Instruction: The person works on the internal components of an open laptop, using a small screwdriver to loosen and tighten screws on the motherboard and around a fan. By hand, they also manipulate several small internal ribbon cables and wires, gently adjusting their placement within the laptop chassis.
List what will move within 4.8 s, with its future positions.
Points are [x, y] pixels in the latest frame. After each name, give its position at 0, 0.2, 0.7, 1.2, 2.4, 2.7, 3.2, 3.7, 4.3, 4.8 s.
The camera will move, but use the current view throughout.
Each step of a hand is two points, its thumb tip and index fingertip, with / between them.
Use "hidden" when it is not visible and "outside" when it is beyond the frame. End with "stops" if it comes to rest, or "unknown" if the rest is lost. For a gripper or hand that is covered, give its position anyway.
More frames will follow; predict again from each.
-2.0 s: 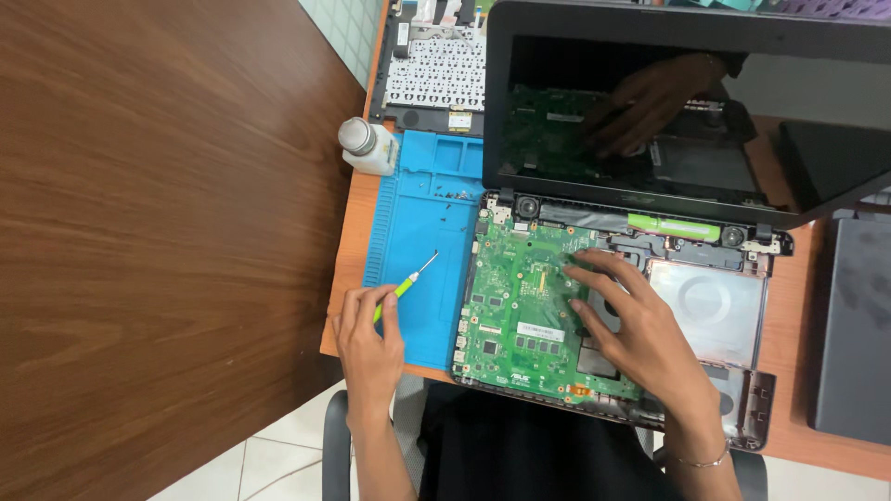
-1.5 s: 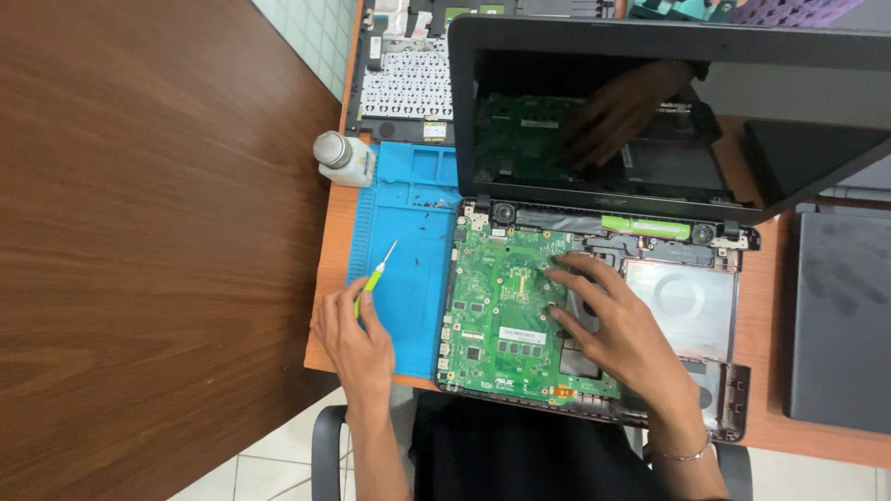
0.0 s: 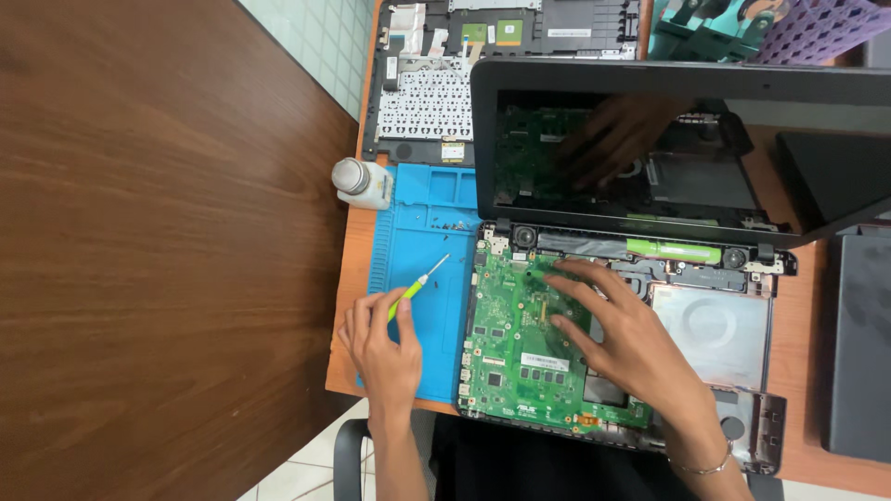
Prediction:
small green-handled screwdriver: [414, 289] [429, 304] [481, 323] [484, 324] [482, 284] [472, 251] [471, 247] [466, 247] [465, 246] hidden
left hand: [406, 302]/[405, 292] [413, 310]/[417, 305] [465, 325]/[468, 321] [471, 327]/[472, 319] [485, 294]/[478, 285] [479, 260]/[469, 260] [466, 260]/[471, 257] [468, 263]/[477, 257] [466, 263]/[477, 256] [489, 254]/[478, 249]
right hand: [553, 324]/[548, 278] [547, 320]/[551, 272] [531, 332]/[533, 307] [541, 327]/[538, 312] [540, 330]/[540, 286] stops

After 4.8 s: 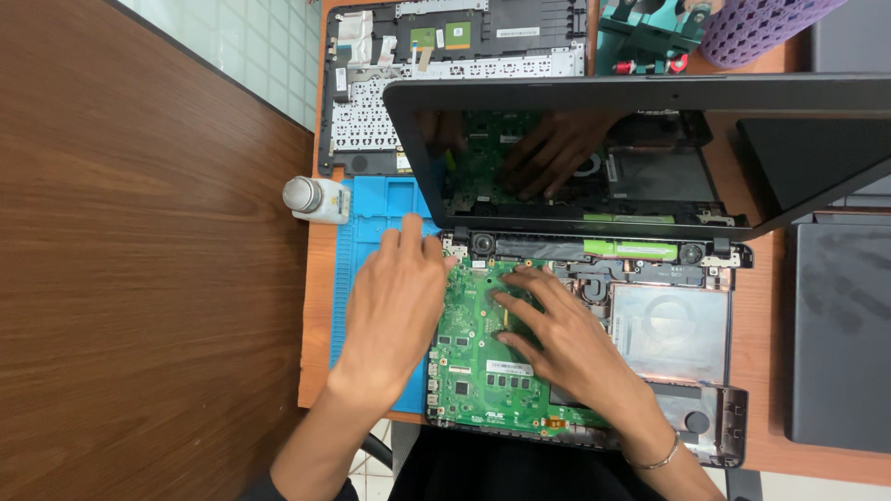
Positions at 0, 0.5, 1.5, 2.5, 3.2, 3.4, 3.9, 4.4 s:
left hand: [441, 265]/[430, 261] [428, 276]/[435, 266] [427, 275]/[433, 265] [428, 268]/[430, 258] [426, 275]/[428, 261] [439, 276]/[443, 263] [431, 279]/[438, 262] [432, 277]/[440, 262]
right hand: [499, 341]/[497, 298] [499, 339]/[498, 298] [492, 326]/[490, 285] [499, 307]/[487, 271] stops

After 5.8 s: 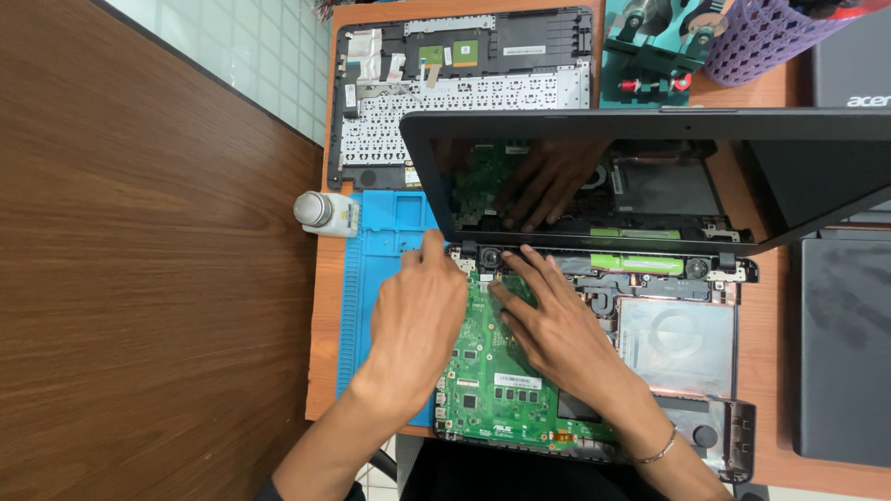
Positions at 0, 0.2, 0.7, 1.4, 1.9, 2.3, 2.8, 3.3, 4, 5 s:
small green-handled screwdriver: hidden hidden hidden hidden hidden hidden [383, 282] [391, 295] [420, 315] [443, 326]
left hand: [439, 283]/[436, 280] [440, 290]/[443, 282] [444, 283]/[440, 278] [437, 290]/[439, 279] [447, 292]/[449, 284] [432, 289]/[441, 277] [383, 282]/[369, 288] [388, 294]/[376, 300] [410, 318]/[397, 325] [437, 332]/[422, 335]
right hand: [506, 321]/[494, 285] [506, 320]/[494, 285] [504, 321]/[494, 285] [505, 323]/[495, 286] [507, 322]/[495, 285] [505, 323]/[496, 285] [500, 324]/[494, 280] [494, 322]/[485, 279] [484, 328]/[480, 290] [490, 328]/[489, 311]

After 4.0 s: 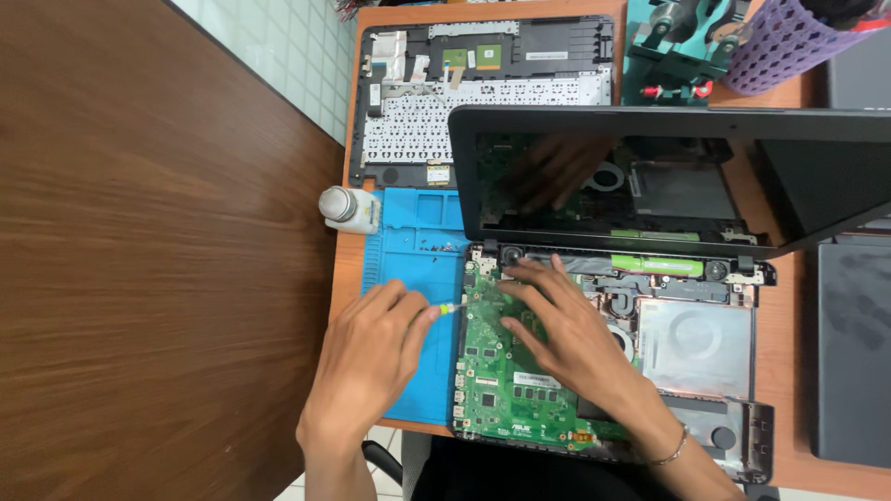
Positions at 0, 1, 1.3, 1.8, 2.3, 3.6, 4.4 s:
small green-handled screwdriver: [443, 310] [466, 322] [465, 322] [448, 274] [460, 265] hidden hidden
left hand: [433, 313]/[419, 320] [461, 328]/[444, 330] [465, 331]/[448, 328] [452, 280]/[432, 283] [463, 273]/[447, 268] [451, 281]/[460, 264] [459, 277]/[464, 270]
right hand: [504, 326]/[501, 288] [508, 327]/[508, 310] [511, 328]/[507, 315] [509, 325]/[508, 285] stops

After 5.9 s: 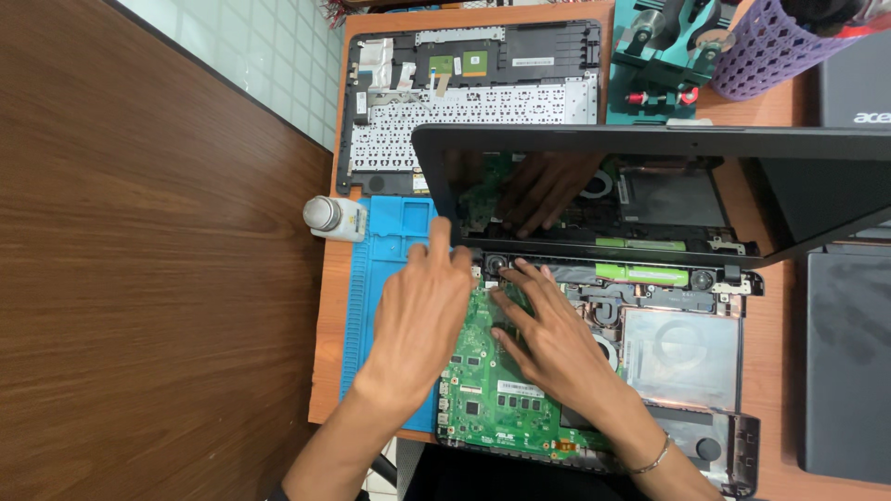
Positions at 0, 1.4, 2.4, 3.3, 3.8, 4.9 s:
left hand: [464, 279]/[449, 270] [451, 278]/[435, 279] [428, 286]/[430, 279] [445, 279]/[448, 267] [449, 283]/[452, 276] [437, 287]/[440, 280]

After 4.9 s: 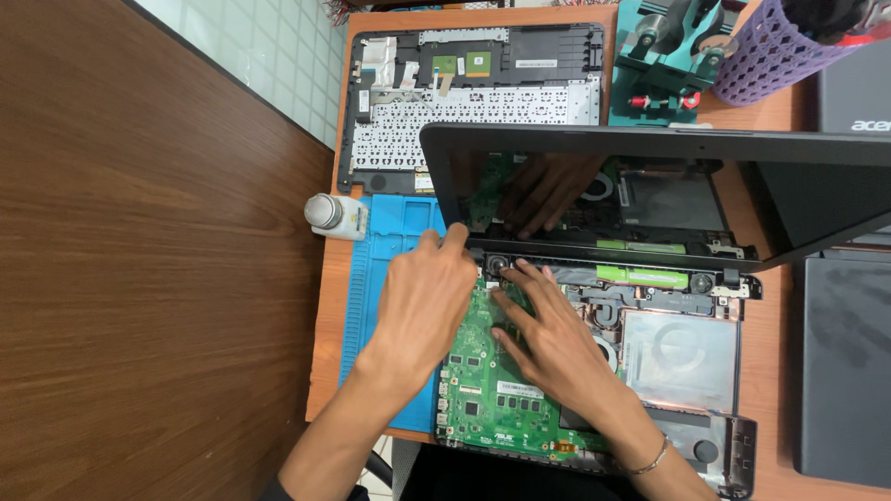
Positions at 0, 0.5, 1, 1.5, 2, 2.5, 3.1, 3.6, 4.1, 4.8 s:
small green-handled screwdriver: hidden hidden hidden [377, 282] [379, 277] [391, 271] [389, 271] [387, 281] [384, 276] [396, 277]
left hand: [440, 286]/[444, 279] [445, 290]/[447, 287] [441, 281]/[433, 280] [372, 287]/[365, 293] [372, 281]/[368, 286] [385, 275]/[379, 281] [384, 274]/[377, 280] [381, 284]/[376, 289] stops
right hand: [495, 334]/[494, 293] [494, 334]/[495, 294] [493, 334]/[494, 293] [486, 332]/[485, 283] [480, 329]/[478, 280] [476, 323]/[472, 276] [480, 323]/[476, 278] stops

